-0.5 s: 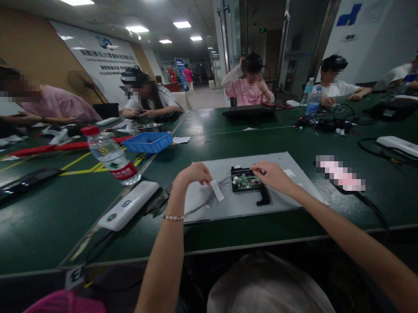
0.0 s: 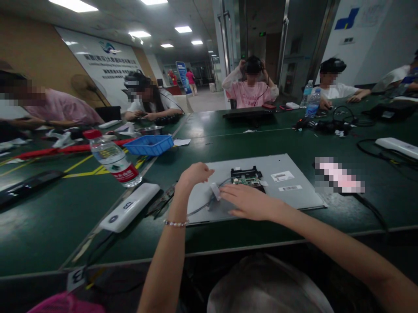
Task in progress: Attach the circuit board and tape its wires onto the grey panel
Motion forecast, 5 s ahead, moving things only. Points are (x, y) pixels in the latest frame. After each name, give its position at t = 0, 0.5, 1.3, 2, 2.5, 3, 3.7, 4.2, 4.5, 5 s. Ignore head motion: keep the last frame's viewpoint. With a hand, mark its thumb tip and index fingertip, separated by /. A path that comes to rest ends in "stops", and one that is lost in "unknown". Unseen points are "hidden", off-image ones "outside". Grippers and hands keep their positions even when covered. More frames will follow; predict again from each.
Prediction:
long white tape strip: (216, 191) (215, 189) (217, 192) (216, 192) (216, 194) (216, 193) (208, 195) (210, 187) (210, 187) (207, 186)
short white tape piece: (264, 183) (264, 183) (264, 183) (264, 183) (264, 183) (264, 183) (265, 182) (265, 181) (264, 182) (274, 175)
left hand: (214, 173)/(209, 180) (218, 200)/(219, 191) (220, 203)/(219, 191) (220, 204)/(222, 195) (221, 204)/(220, 195) (219, 202)/(216, 193) (217, 202)/(221, 199) (209, 200)/(212, 194) (212, 200)/(212, 190) (216, 202)/(213, 191)
right hand: (231, 213)/(218, 196) (223, 235)/(220, 206) (229, 228)/(222, 208) (231, 226)/(224, 210) (231, 226)/(224, 209) (232, 224)/(224, 207) (268, 187)/(261, 179) (269, 181)/(264, 179) (267, 185)/(261, 179) (276, 178)/(273, 175)

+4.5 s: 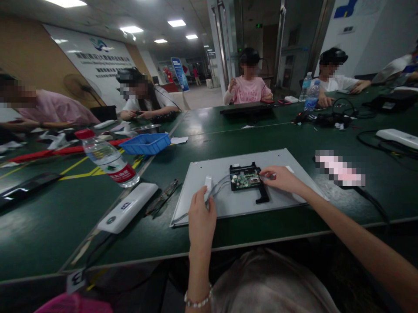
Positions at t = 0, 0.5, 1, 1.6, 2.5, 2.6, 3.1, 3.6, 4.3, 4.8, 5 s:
short white tape piece: (263, 177) (272, 170) hidden hidden hidden hidden (274, 173) stops
small white tape piece: (236, 166) (236, 166) (236, 166) (237, 165) (237, 165) (237, 164) (247, 158) (264, 164) (264, 164) (264, 162) (256, 159)
left hand: (210, 198)/(209, 188) (214, 200)/(211, 189) (231, 206)/(232, 193) (230, 205)/(232, 194) (230, 206)/(232, 194) (230, 206)/(233, 194) (230, 206)/(233, 194) (239, 187)/(242, 170) (235, 187)/(235, 160) unknown
right hand: (266, 180)/(260, 175) (275, 174)/(272, 170) (259, 170)/(255, 164) (240, 165)/(239, 167) (239, 168)/(237, 166) (239, 168)/(236, 165) (250, 160)/(246, 161) (269, 164)/(263, 163) (266, 166)/(262, 165) (266, 163)/(262, 163) (260, 160)/(255, 161)

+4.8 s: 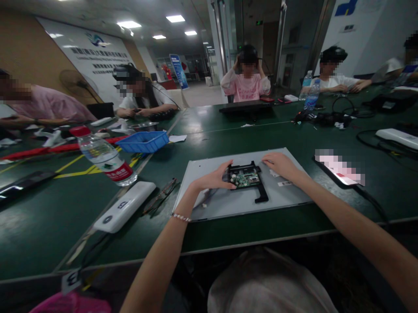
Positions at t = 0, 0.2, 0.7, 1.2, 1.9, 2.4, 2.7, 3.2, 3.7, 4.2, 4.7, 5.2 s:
short white tape piece: (273, 173) (273, 173) (273, 173) (273, 173) (273, 173) (273, 173) (273, 172) (273, 175) (263, 178) stops
small white tape piece: (263, 162) (255, 158) (233, 164) stops
right hand: (265, 162)/(261, 163) (259, 160)/(255, 160) (239, 164)/(236, 165) (239, 165)/(236, 167) (240, 167)/(236, 168) (275, 164)/(272, 164) (281, 171)/(276, 167) (275, 175)/(273, 175) (264, 177)/(262, 178) (263, 178)/(261, 177) (262, 175)/(261, 177) (263, 172)/(262, 175)

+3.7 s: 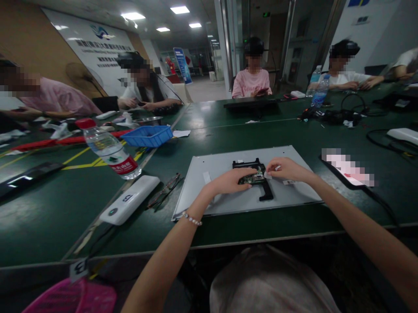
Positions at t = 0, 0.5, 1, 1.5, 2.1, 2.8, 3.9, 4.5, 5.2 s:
long white tape strip: (206, 177) (206, 177) (206, 177) (206, 177) (213, 177) (221, 183) (219, 186) (222, 190) (219, 185)
left hand: (251, 187)/(260, 172) (251, 187)/(261, 172) (248, 180)/(254, 166) (211, 169)/(208, 169) (211, 165)/(211, 166) (218, 172)/(217, 175) (219, 183)/(219, 182) (220, 187)/(218, 181) (217, 186)/(217, 182)
right hand: (269, 174)/(267, 175) (268, 175)/(266, 174) (267, 172)/(265, 174) (269, 169)/(267, 172) (270, 167)/(268, 171) (263, 169)/(256, 167) (226, 191)/(226, 192) (218, 242)/(221, 207) (213, 213)/(220, 201)

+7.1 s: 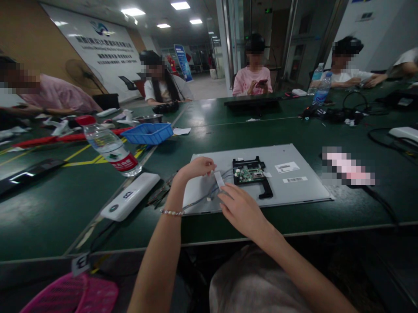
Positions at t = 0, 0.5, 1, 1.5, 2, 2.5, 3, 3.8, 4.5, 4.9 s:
long white tape strip: (219, 179) (220, 178) (211, 169) (215, 175) (215, 176) hidden hidden (211, 167) hidden hidden
short white tape piece: (267, 175) (267, 175) (267, 175) (267, 175) (269, 169) (279, 165) stops
small white tape piece: (239, 159) (239, 159) (239, 159) (239, 159) (239, 159) (239, 159) (240, 159) (265, 158) stops
left hand: (215, 168)/(214, 172) (215, 170)/(218, 171) (210, 161)/(213, 158) (217, 165)/(220, 165) (219, 166)/(221, 165) (228, 162)/(228, 154) (240, 162)/(240, 159) (265, 157)/(264, 157) (239, 166)/(240, 155) (240, 173)/(240, 156)
right hand: (224, 205)/(217, 200) (224, 204)/(217, 201) (225, 204)/(216, 198) (270, 173)/(265, 168) (274, 168)/(273, 170) (283, 161)/(282, 160) (282, 161)/(280, 161) stops

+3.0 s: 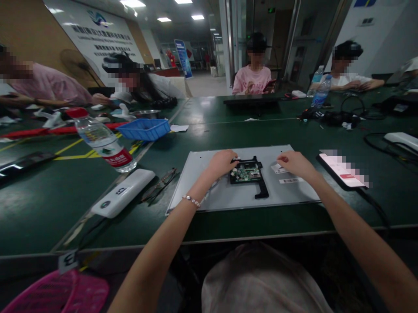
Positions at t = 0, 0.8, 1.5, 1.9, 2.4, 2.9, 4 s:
small white tape piece: (237, 159) (263, 159) (263, 160) (263, 160) (263, 160) (263, 161) (250, 158)
left hand: (237, 161)/(237, 159) (262, 157)/(261, 158) (236, 166)/(237, 155) (236, 173)/(237, 156) (234, 183)/(236, 155) stops
right hand: (279, 162)/(277, 162) (278, 161)/(275, 160) (277, 163)/(275, 161) (278, 163)/(276, 161) (268, 163)/(265, 158) (267, 161)/(264, 162) (253, 160)/(249, 161)

